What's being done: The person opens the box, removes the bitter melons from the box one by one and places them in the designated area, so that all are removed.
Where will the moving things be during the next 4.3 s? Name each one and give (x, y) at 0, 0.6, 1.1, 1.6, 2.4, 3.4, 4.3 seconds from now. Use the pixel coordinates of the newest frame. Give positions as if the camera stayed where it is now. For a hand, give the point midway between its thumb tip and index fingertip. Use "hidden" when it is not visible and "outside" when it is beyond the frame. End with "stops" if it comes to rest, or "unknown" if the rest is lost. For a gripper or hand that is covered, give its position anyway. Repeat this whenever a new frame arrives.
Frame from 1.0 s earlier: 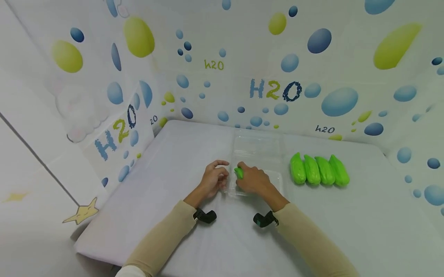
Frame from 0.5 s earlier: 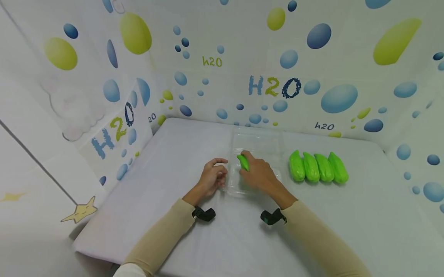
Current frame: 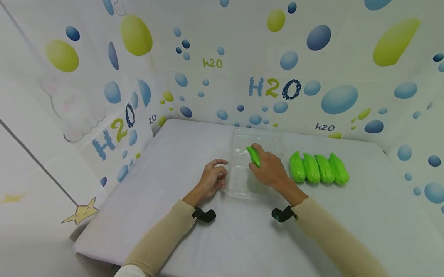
green bitter melon: (255, 158) (274, 152) (289, 150) (310, 149) (338, 149) (354, 156) (349, 165)
right hand: (247, 154) (264, 147) (279, 145) (302, 143) (334, 143) (353, 153) (351, 161)

